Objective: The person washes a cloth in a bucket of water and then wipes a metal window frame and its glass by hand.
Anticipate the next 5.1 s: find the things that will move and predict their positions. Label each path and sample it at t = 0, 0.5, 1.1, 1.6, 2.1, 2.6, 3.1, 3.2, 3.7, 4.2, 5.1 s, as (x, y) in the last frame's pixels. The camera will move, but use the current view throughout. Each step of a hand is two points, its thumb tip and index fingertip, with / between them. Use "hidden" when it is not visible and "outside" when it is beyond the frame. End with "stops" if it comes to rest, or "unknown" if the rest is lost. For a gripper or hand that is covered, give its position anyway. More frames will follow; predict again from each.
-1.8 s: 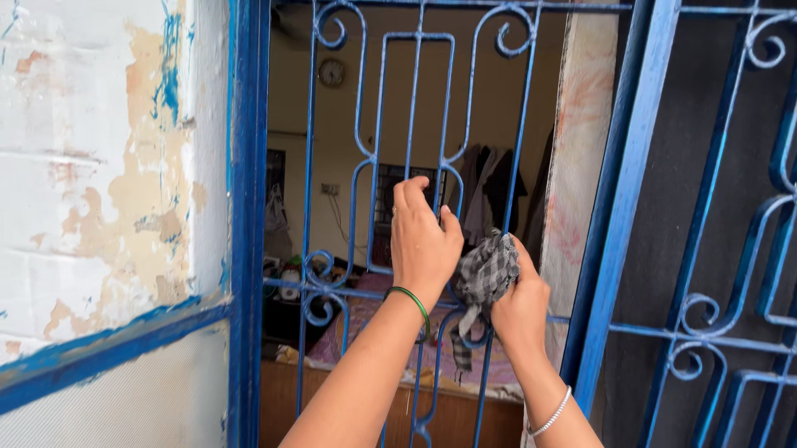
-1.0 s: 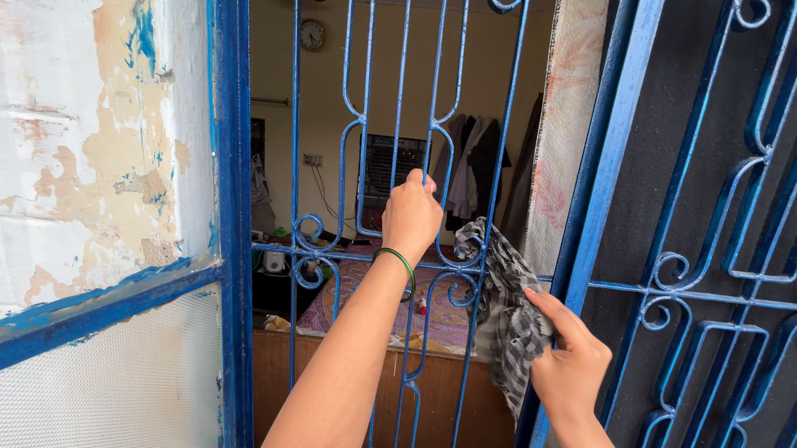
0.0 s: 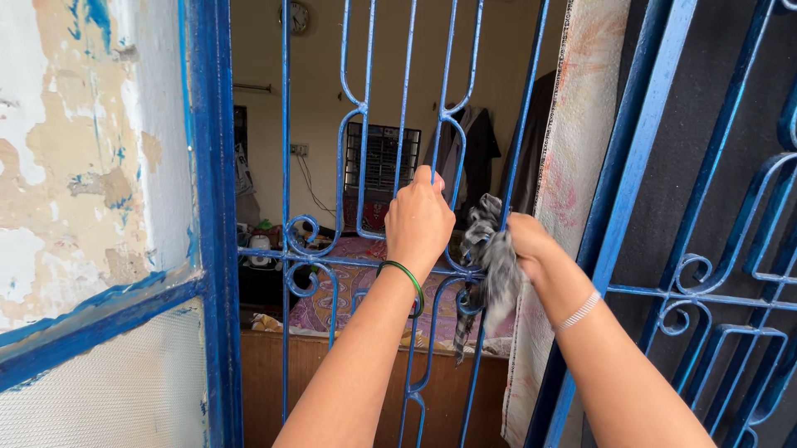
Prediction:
grey and black checkered cloth: (488, 264) (508, 261) (535, 270) (464, 37) (425, 41) (442, 146) (444, 176) (445, 174) (446, 221) (454, 304) (524, 388)
left hand: (437, 184)/(434, 185) (434, 180)/(434, 183) (435, 182)/(433, 183) (430, 198)/(423, 206) (427, 200)/(423, 199) (428, 214)/(424, 215) (430, 235)/(426, 213) (429, 233)/(426, 211) (433, 234)/(432, 218) (437, 191)/(430, 212) (436, 197)/(427, 208)
right hand: (494, 220)/(486, 223) (512, 242)/(508, 233) (552, 274)/(552, 240) (481, 5)/outside (447, 10)/outside (460, 148)/(467, 109) (469, 183)/(460, 135) (469, 166)/(470, 117) (456, 242)/(474, 194) (486, 282)/(464, 256) (556, 388)/(512, 351)

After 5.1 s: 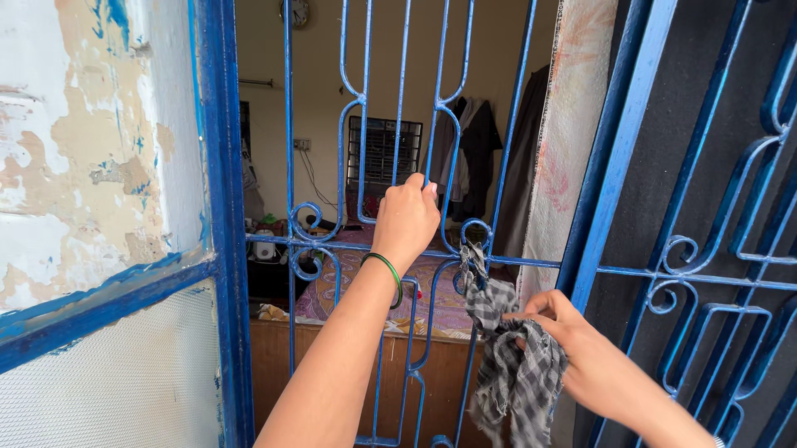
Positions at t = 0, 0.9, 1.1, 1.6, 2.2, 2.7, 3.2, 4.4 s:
grey and black checkered cloth: (513, 358) outside outside (478, 418) (457, 394) (450, 408) (487, 330) (515, 303)
left hand: (432, 185)/(424, 196) (429, 185)/(422, 194) (431, 186)/(423, 196) (433, 191)/(427, 197) (477, 354)/(491, 350) (493, 350)/(481, 354) (415, 223)/(407, 194) (400, 187)/(391, 198)
right hand: (542, 358)/(503, 326) (534, 446)/(512, 399) (537, 433)/(517, 388) (492, 357)/(488, 350) (473, 371)/(473, 369) (467, 356)/(474, 362) (501, 279)/(521, 265) (521, 302)/(533, 258)

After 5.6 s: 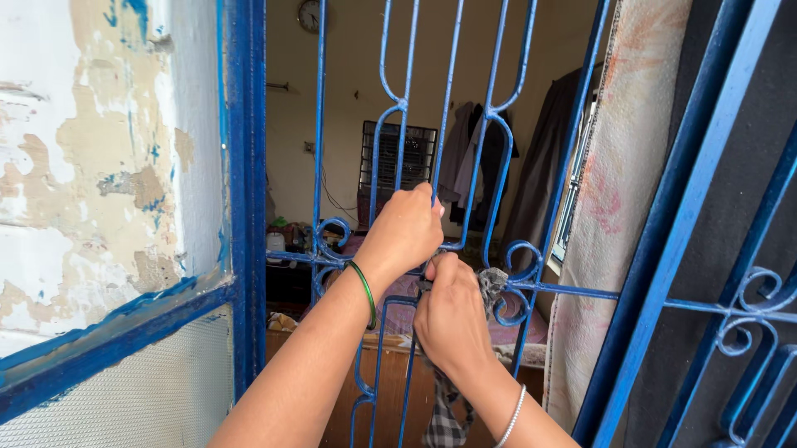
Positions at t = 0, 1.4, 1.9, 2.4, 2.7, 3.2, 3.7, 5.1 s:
grey and black checkered cloth: (458, 326) (408, 313) (434, 305) (413, 317) (394, 358) (422, 388) (359, 180) (385, 219)
left hand: (438, 205)/(430, 206) (305, 198)/(317, 230) (303, 201)/(314, 235) (305, 199)/(315, 233) (303, 201)/(314, 230) (307, 205)/(315, 230) (304, 206)/(311, 229) (306, 204)/(315, 234)
right hand: (439, 292)/(435, 273) (350, 264)/(348, 259) (395, 304)/(395, 283) (357, 300)/(346, 279) (408, 348)/(376, 305) (431, 307)/(439, 304) (360, 142)/(406, 104) (391, 248)/(389, 230)

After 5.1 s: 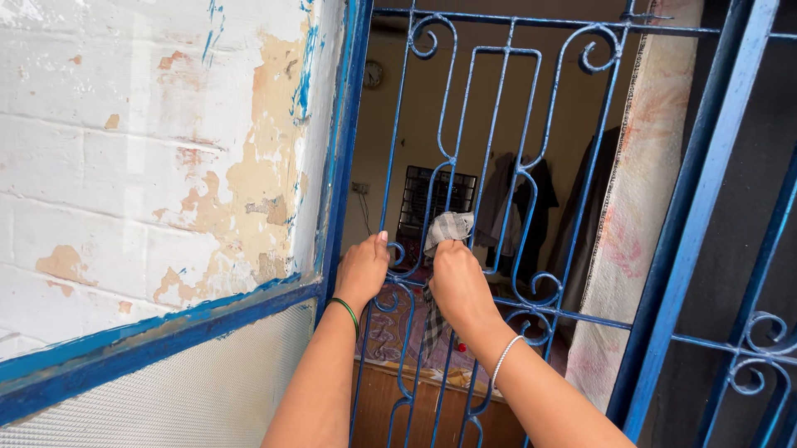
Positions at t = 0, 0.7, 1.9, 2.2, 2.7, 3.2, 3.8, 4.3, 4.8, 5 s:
grey and black checkered cloth: (445, 249) (500, 295) (472, 283) (491, 252) (491, 174) (473, 289) (542, 120) (526, 195) (512, 216) (510, 240)
right hand: (447, 273)/(447, 258) (513, 268)/(514, 260) (491, 304)/(480, 265) (481, 214)/(492, 187) (489, 147)/(501, 129) (483, 280)/(473, 251) (538, 83)/(548, 66) (513, 180)/(525, 167) (517, 198)/(523, 183) (542, 171)/(538, 185)

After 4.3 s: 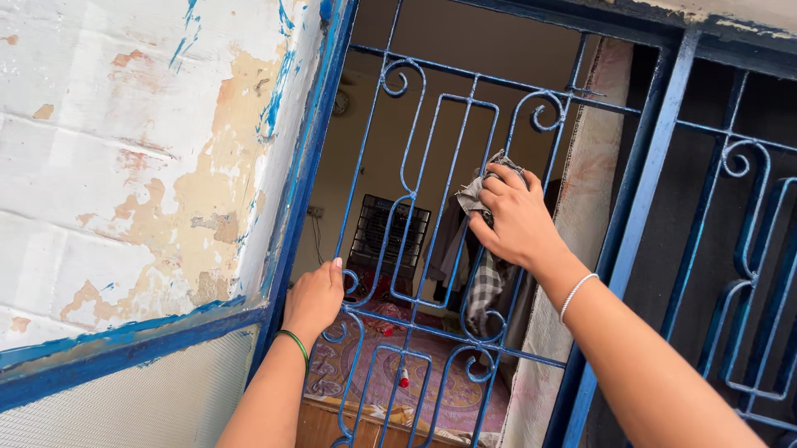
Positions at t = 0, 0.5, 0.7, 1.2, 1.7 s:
grey and black checkered cloth: (486, 230) (472, 248) (469, 271) (478, 223) (466, 301)
right hand: (475, 215)/(486, 204) (478, 232)/(484, 219) (501, 210)/(496, 222) (506, 159)/(491, 172) (471, 251)/(483, 273)

